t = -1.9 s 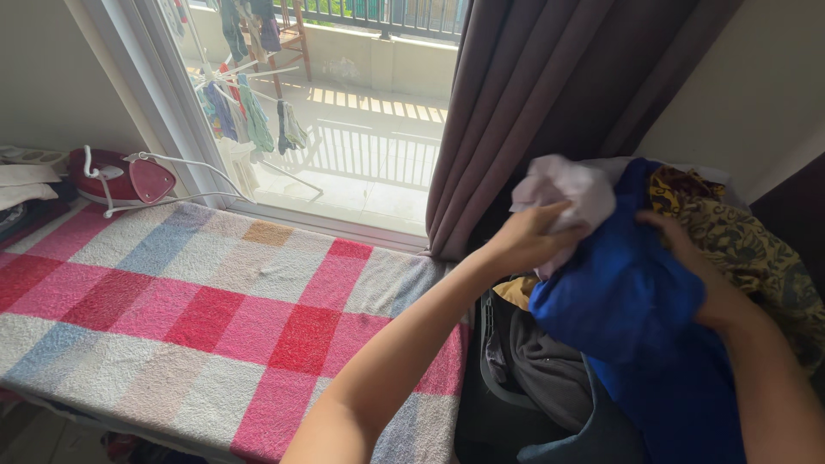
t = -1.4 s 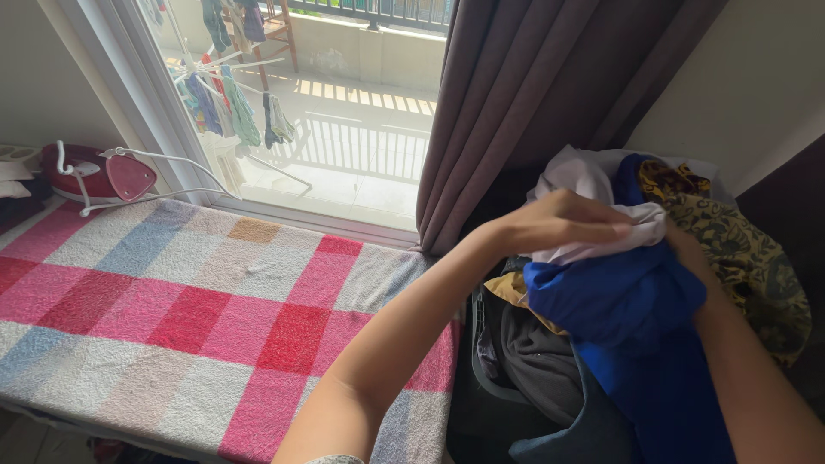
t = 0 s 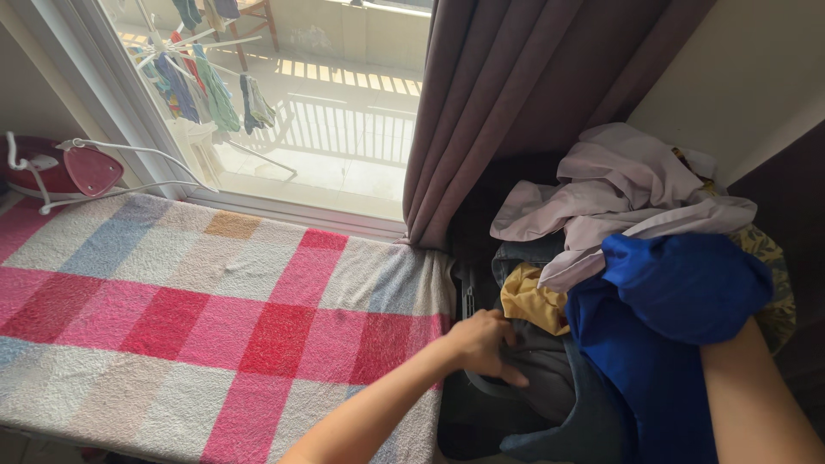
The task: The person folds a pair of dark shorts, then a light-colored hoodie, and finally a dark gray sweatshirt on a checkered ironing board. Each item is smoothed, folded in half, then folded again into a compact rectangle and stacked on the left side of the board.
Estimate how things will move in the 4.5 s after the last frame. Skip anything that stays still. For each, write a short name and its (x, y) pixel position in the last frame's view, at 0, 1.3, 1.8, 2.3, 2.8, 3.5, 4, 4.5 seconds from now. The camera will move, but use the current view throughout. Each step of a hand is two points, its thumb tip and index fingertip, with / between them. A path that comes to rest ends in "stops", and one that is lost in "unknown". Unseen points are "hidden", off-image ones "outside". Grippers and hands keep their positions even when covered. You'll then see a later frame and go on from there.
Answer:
royal blue garment: (657, 307) (634, 301) (644, 300) (658, 301) (658, 291) (575, 268) (565, 263) (549, 288)
dark gray sweatshirt: (541, 367) (537, 364) (528, 306) (484, 225) (421, 188) (281, 327) (261, 335) (247, 314)
left hand: (518, 384)/(509, 344) (520, 346)/(532, 314) (501, 244)/(496, 245) (415, 158)/(409, 159) (321, 105)/(310, 107) (260, 256)/(251, 254) (327, 297)/(311, 235) (304, 294)/(303, 276)
right hand: (659, 238)/(649, 213) (616, 245)/(608, 213) (639, 232)/(657, 196) (662, 235)/(693, 197) (624, 246)/(656, 202) (588, 244)/(602, 196) (571, 231)/(584, 166) (544, 197)/(529, 165)

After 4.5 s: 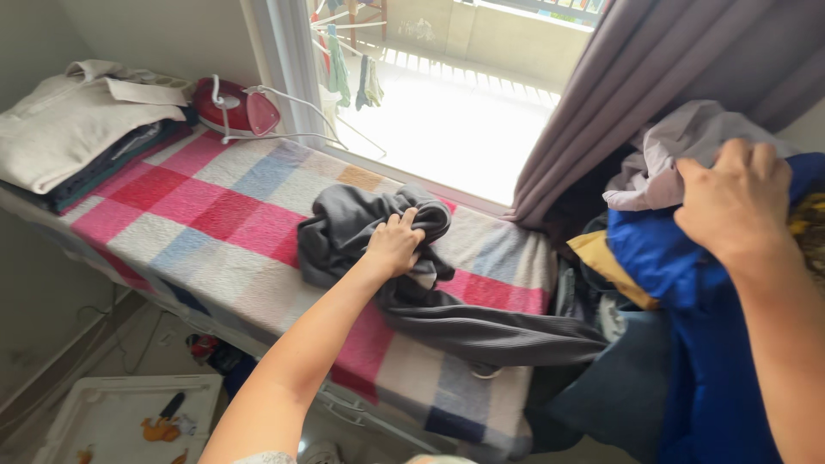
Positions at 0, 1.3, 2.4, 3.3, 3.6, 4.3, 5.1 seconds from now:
dark gray sweatshirt: (380, 258) (320, 218) (264, 228) (290, 231) (295, 229) (286, 224) (269, 207)
left hand: (415, 256)/(416, 240) (242, 168)/(260, 200) (127, 161)/(149, 168) (180, 193)/(175, 198) (174, 190)/(176, 200) (191, 199)/(180, 193) (155, 171)/(158, 125)
right hand: (691, 201)/(680, 170) (402, 184)/(390, 163) (294, 205)/(271, 191) (352, 218)/(372, 199) (349, 208)/(369, 203) (234, 224)/(227, 185) (284, 148)/(284, 150)

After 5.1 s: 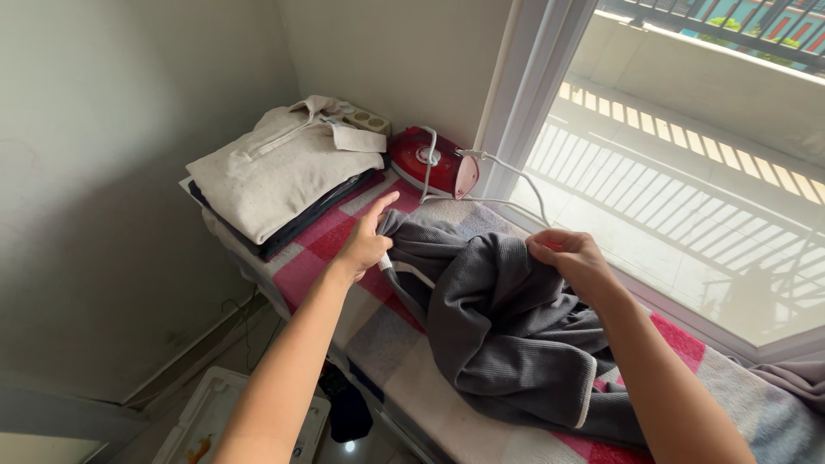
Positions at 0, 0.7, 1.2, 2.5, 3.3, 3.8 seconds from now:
dark gray sweatshirt: (505, 316) (505, 336) (506, 314) (487, 304) (528, 304) (508, 314)
left hand: (389, 246)/(399, 193) (456, 292)/(454, 298) (423, 211)/(449, 214) (308, 241)/(303, 250) (432, 331)/(427, 318) (425, 351)/(418, 337)
right hand: (532, 247)/(526, 245) (505, 295)/(508, 295) (582, 322)/(595, 301) (618, 370)/(625, 352) (729, 333)/(726, 314) (704, 388)/(701, 363)

